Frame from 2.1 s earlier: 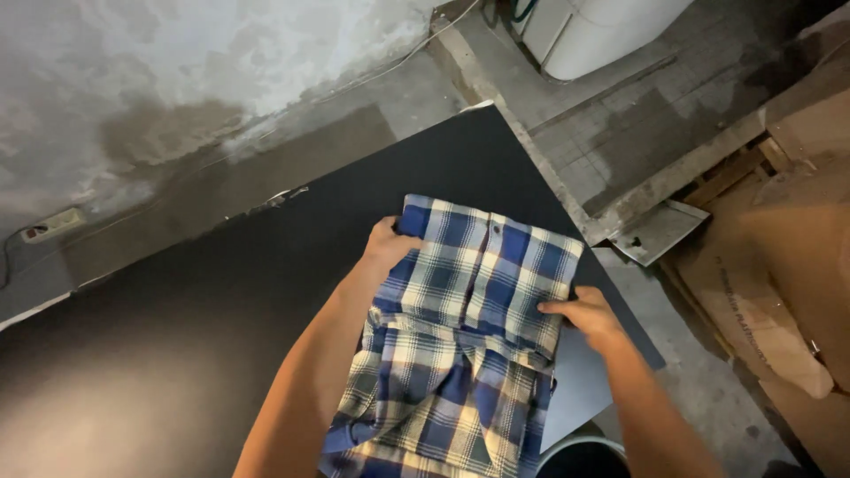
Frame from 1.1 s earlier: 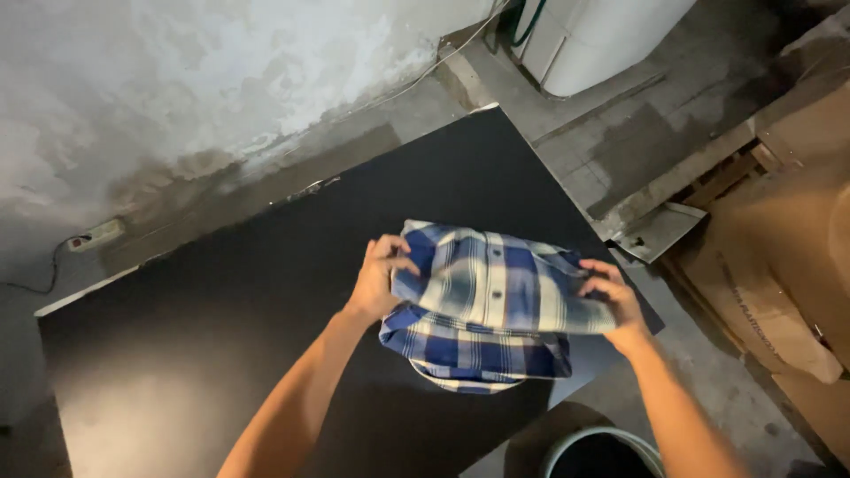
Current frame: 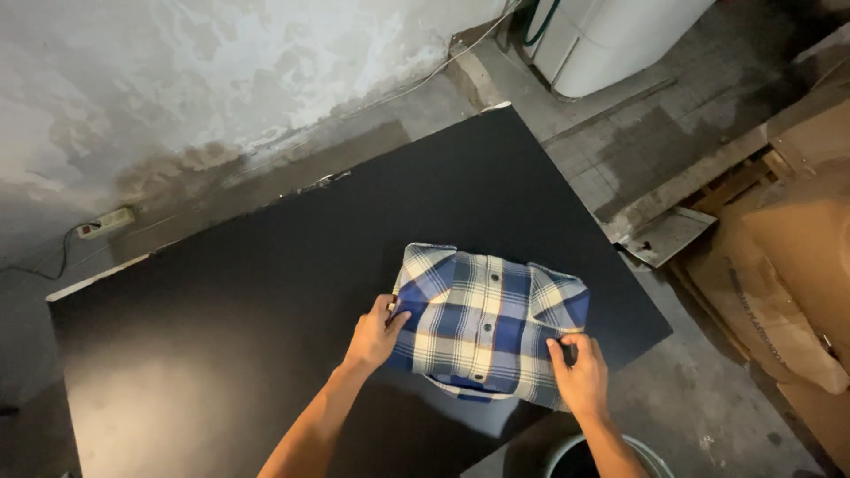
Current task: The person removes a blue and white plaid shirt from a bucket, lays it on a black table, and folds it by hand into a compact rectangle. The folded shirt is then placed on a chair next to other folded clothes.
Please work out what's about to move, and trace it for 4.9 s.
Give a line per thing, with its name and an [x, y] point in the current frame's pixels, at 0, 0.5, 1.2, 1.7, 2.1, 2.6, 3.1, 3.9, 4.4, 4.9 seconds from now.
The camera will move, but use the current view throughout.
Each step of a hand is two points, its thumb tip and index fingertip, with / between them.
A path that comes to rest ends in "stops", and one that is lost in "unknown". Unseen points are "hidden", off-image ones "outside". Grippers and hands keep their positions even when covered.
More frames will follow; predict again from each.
blue and white plaid shirt: [489, 323] [490, 316] [483, 315] [483, 315] [483, 315] [477, 324] [496, 219] [473, 279] stops
left hand: [407, 314]/[395, 302] [423, 254]/[409, 260] [445, 268]/[437, 237] [473, 326]/[450, 274] [451, 297]/[415, 253] [421, 267]/[413, 256] [415, 223]/[406, 190] [404, 318]/[412, 306] [460, 309]/[467, 290] [398, 255]/[384, 249]
right hand: [552, 342]/[567, 340] [489, 314]/[521, 277] [484, 319]/[512, 279] [490, 328]/[518, 283] [524, 315]/[552, 283] [548, 302]/[560, 283] [571, 247]/[591, 224] [539, 326]/[544, 310] [503, 310]/[508, 271] [472, 321]/[468, 290]

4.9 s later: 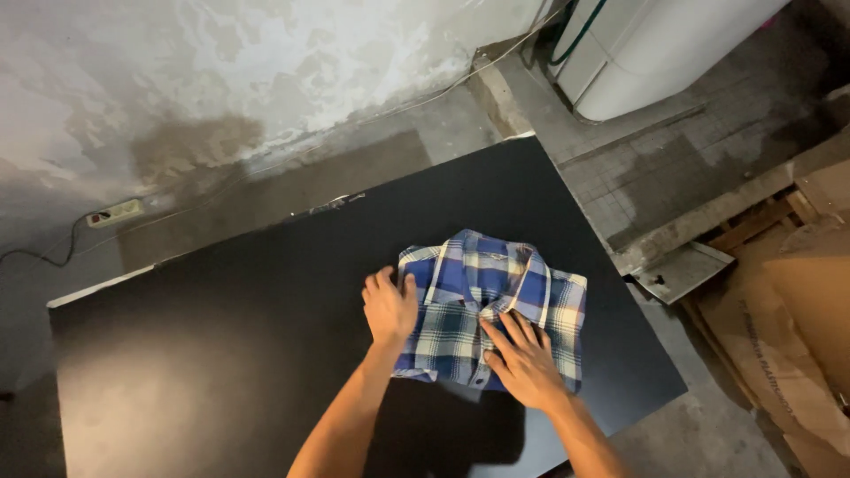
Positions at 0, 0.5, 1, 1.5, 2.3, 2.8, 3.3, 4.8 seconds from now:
blue and white plaid shirt: [489, 312] [484, 314] [467, 341] [397, 430] outside outside outside outside
left hand: [411, 278]/[397, 270] [409, 273]/[395, 258] [403, 330]/[392, 308] [303, 421]/[309, 398] outside outside outside outside
right hand: [486, 354]/[483, 320] [526, 347]/[522, 332] [531, 357]/[549, 359] [475, 429]/[477, 405] outside outside outside outside

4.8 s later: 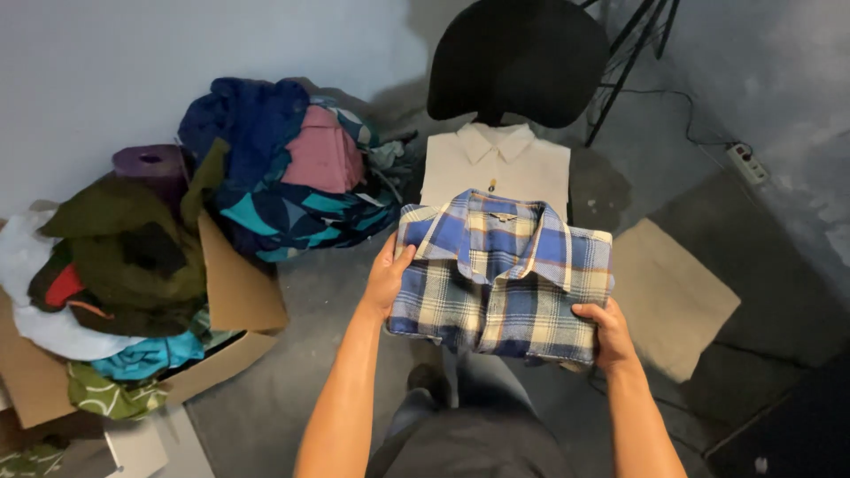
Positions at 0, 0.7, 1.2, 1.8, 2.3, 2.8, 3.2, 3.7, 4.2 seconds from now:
blue and white plaid shirt: [501, 280] [504, 200] [504, 205] [497, 179] stops
left hand: [413, 246]/[417, 225] [440, 177]/[427, 164] [441, 189]/[433, 176] [505, 232]/[500, 176] [503, 233]/[503, 180] [504, 225]/[502, 178] [489, 249]/[488, 207] [483, 341]/[497, 298] outside/[608, 453]
right hand: [578, 307]/[573, 289] [572, 215]/[573, 210] [572, 234]/[573, 223] [502, 238]/[526, 184] [502, 239]/[524, 188] [505, 233]/[533, 186] [491, 253]/[540, 218] [492, 360]/[564, 352] outside

